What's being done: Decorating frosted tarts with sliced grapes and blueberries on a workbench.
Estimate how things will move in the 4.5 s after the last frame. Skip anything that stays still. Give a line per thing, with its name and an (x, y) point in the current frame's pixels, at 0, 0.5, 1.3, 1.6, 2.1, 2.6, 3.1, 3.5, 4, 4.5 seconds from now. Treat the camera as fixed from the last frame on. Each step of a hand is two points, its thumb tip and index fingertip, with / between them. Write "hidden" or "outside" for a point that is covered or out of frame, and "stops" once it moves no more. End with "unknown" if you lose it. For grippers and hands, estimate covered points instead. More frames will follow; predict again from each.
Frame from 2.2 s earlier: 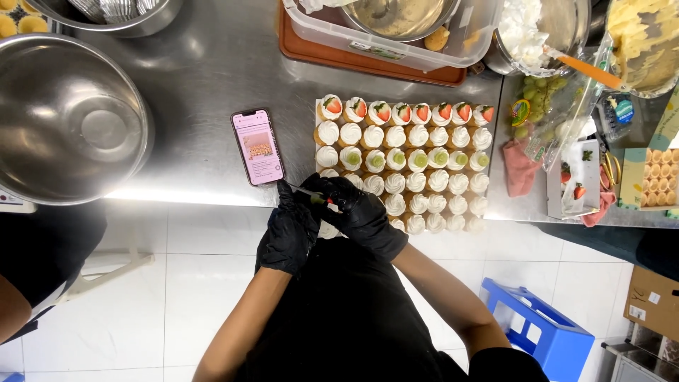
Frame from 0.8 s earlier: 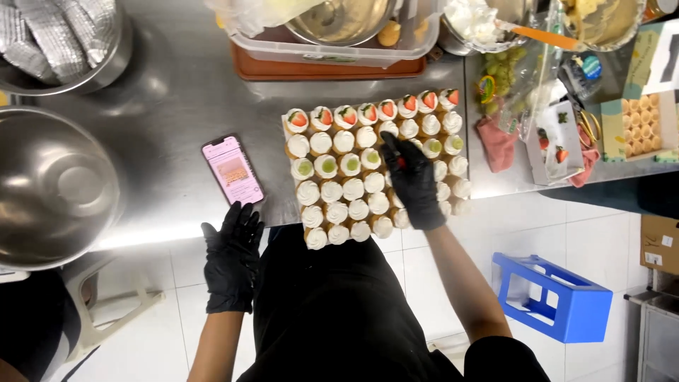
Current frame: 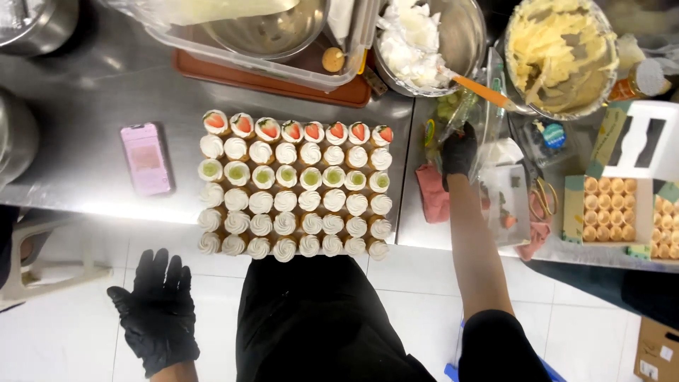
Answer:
small red-handled knife: hidden hidden hidden (390, 233) (220, 306) (138, 276) (135, 259) (116, 269) (93, 281) (110, 266)
green grape: hidden hidden hidden (372, 233) (218, 279) (134, 270) (113, 288) (92, 261) (83, 273) (133, 273)
green grape: hidden hidden hidden (387, 241) (199, 278) (115, 284) (96, 297) (81, 294) (60, 291) (108, 285)
left hand: (109, 290)/(148, 256) (118, 300)/(153, 266) (195, 262)/(212, 245) (321, 264)/(327, 231) (210, 283)/(225, 255) (137, 286)/(150, 256) (116, 294)/(126, 266) (89, 272)/(99, 251) (90, 290)/(95, 261) (139, 280)/(145, 259)
right hand: (455, 138)/(462, 122) (466, 135)/(471, 122) (489, 151)/(491, 141) (382, 205)/(379, 204) (233, 243)/(235, 221) (129, 303)/(140, 261) (118, 281)/(117, 271) (59, 299)/(65, 280) (96, 293)/(101, 271) (126, 290)/(124, 265)

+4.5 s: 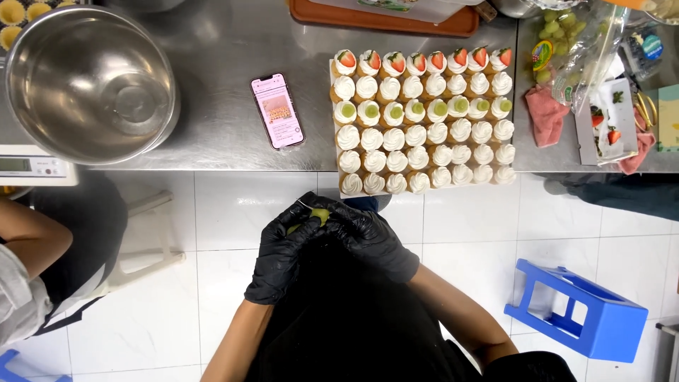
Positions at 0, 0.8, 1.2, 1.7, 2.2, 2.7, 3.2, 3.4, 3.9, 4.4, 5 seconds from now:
small red-handled knife: (309, 207) (351, 218) (349, 179) (351, 222) (382, 180) (379, 213) (428, 199) (438, 218) (425, 210) (423, 207) (418, 217)
green grape: (319, 215) (353, 216) (351, 183) stops
green grape half: hidden hidden (317, 213) (346, 224) (376, 182) (369, 184) stops
green grape: (293, 229) hidden hidden hidden (316, 221) (333, 217) (374, 207) (383, 210) (395, 218) stops
left hand: (327, 221)/(316, 204) (360, 226)/(349, 215) (327, 209)/(322, 195) (355, 227)/(344, 211) (328, 208)/(336, 196) (335, 193)/(353, 190) (415, 211)/(402, 191) (432, 221)/(417, 198) (430, 228)/(419, 209) (444, 233)/(435, 207) (418, 211)/(414, 199)
right hand: (328, 228)/(322, 204) (356, 235)/(355, 205) (351, 194)/(352, 173) (353, 229)/(354, 204) (372, 189)/(382, 170) (367, 225)/(372, 194) (429, 223)/(429, 189) (451, 232)/(440, 202) (453, 227)/(444, 203) (445, 223)/(438, 201) (448, 223)/(442, 207)

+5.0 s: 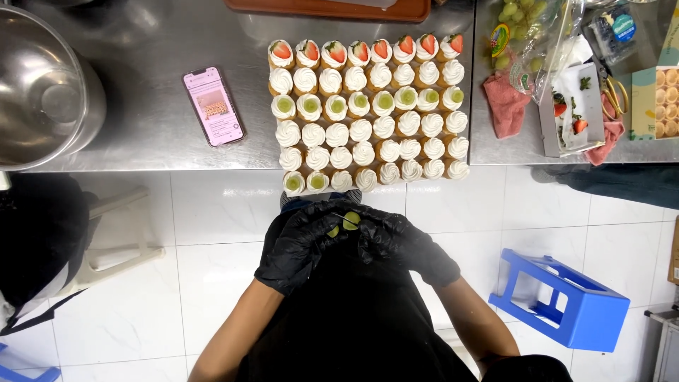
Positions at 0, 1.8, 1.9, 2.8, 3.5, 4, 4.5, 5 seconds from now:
small red-handled knife: (345, 219) (345, 223) (332, 235) (377, 179) hidden hidden hidden hidden
green grape: (351, 221) (396, 180) stops
green grape half: (333, 230) (327, 228) (333, 229) (374, 181) (396, 181) (414, 182) stops
left hand: (336, 215)/(337, 201) (322, 221)/(324, 213) (314, 209)/(332, 214) (304, 201)/(337, 204) (301, 191)/(331, 178) (340, 230)/(350, 211) (376, 231)/(368, 209) (399, 209)/(399, 193)
right hand: (374, 225)/(373, 207) (337, 236)/(336, 208) (335, 246)/(333, 221) (365, 189)/(376, 171) (568, 129)/(565, 118) (513, 65)/(527, 28) (520, 53)/(528, 31) (506, 52)/(508, 48)

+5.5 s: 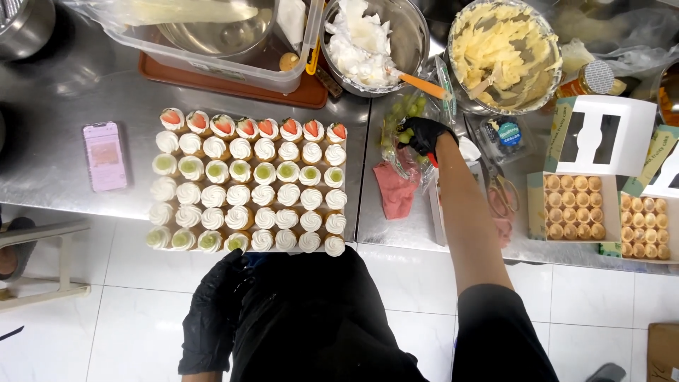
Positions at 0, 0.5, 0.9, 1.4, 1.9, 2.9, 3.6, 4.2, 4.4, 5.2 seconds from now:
small red-handled knife: (432, 158) (419, 174) (386, 240) (391, 254) (402, 245) (363, 266) (342, 266) (343, 261) (308, 272) (261, 248)
green grape: (404, 136) (408, 131) (377, 244) (369, 244) (353, 236) (350, 256) (352, 260) (328, 255) (306, 264) (261, 244)
green grape half: hidden hidden hidden hidden hidden hidden (332, 276) (318, 269) (295, 282) (237, 293)
green grape: hidden (419, 137) (354, 242) (341, 256) (333, 245) (326, 266) (319, 274) (309, 280) (290, 293) (233, 308)
left hand: (232, 280)/(239, 258) (261, 267)/(266, 252) (351, 249)/(350, 222) (352, 245)/(355, 239) (355, 259)/(358, 227) (354, 279)/(346, 256) (335, 280)/(331, 259) (314, 260)/(323, 257) (303, 284)/(305, 268) (234, 296)/(238, 279)
right hand: (407, 126)/(399, 131) (411, 123)/(404, 128) (348, 262)/(350, 236) (353, 251)/(359, 217) (393, 271)/(387, 232) (353, 273)/(355, 247) (349, 270)/(339, 249) (324, 280)/(327, 241) (304, 287)/(303, 258) (262, 258)/(252, 239)

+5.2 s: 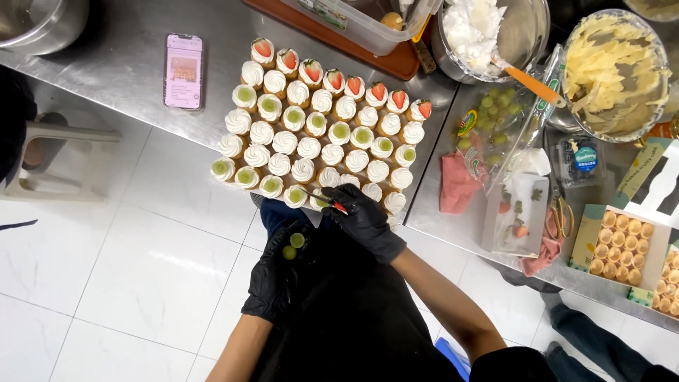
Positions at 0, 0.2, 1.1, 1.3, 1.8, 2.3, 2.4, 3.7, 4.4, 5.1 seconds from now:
small red-handled knife: (330, 203) (328, 229) (339, 209) (344, 212) (383, 227) (463, 216) (466, 201) (396, 238) (388, 230) (400, 229)
green grape half: (297, 240) (317, 228) (346, 204) (345, 204) hidden hidden hidden (353, 200) stops
green grape: (289, 253) (306, 239) (300, 239) (291, 238) (341, 218) (370, 215) (373, 218) (385, 224) (394, 233) (383, 228)
left hand: (293, 241)/(298, 227) (300, 238)/(298, 215) (311, 228)/(309, 217) (293, 231)/(299, 220) (343, 223)/(342, 202) (377, 232)/(368, 202) (380, 234)/(371, 204) (390, 246)/(388, 220) (396, 255)/(381, 217) (375, 229)/(379, 218)
right hand: (328, 214)/(323, 191) (322, 242)/(318, 218) (342, 219)/(342, 200) (347, 215)/(344, 196) (376, 247)/(378, 223) (438, 214)/(452, 188) (456, 204)/(468, 182) (405, 255)/(400, 221) (405, 245)/(403, 219) (384, 247)/(393, 212)

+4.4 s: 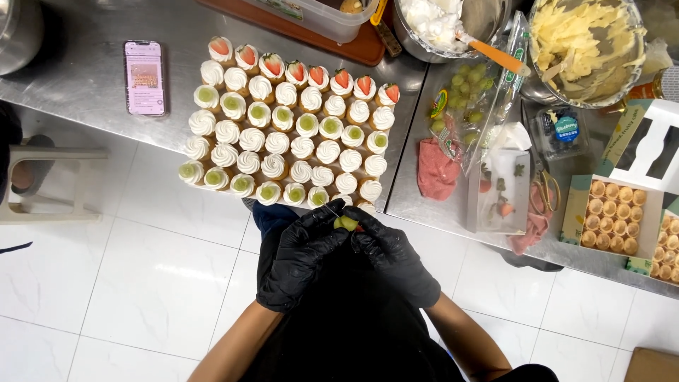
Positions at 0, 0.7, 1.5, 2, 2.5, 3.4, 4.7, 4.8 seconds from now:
small red-handled knife: (342, 220) (358, 218) (339, 206) (337, 234) (386, 213) (384, 198) (382, 182) (367, 191)
green grape: (348, 223) (343, 220) (340, 205) (342, 202) stops
green grape half: hidden (326, 231) (272, 230) (338, 228) (375, 210) (368, 207) (365, 213) (365, 213)
left hand: (347, 243)/(333, 208) (335, 222)/(341, 211) (291, 225)/(284, 207) (328, 238)/(324, 208) (322, 200)/(337, 196) (280, 203)/(285, 191) (242, 204)/(245, 189) (243, 202)/(245, 188)
right hand: (360, 233)/(356, 208) (344, 238)/(349, 202) (342, 217)/(343, 193) (341, 244)/(341, 223) (365, 224)/(375, 201) (372, 211)/(383, 187) (365, 194)/(372, 170) (355, 198)/(359, 173)

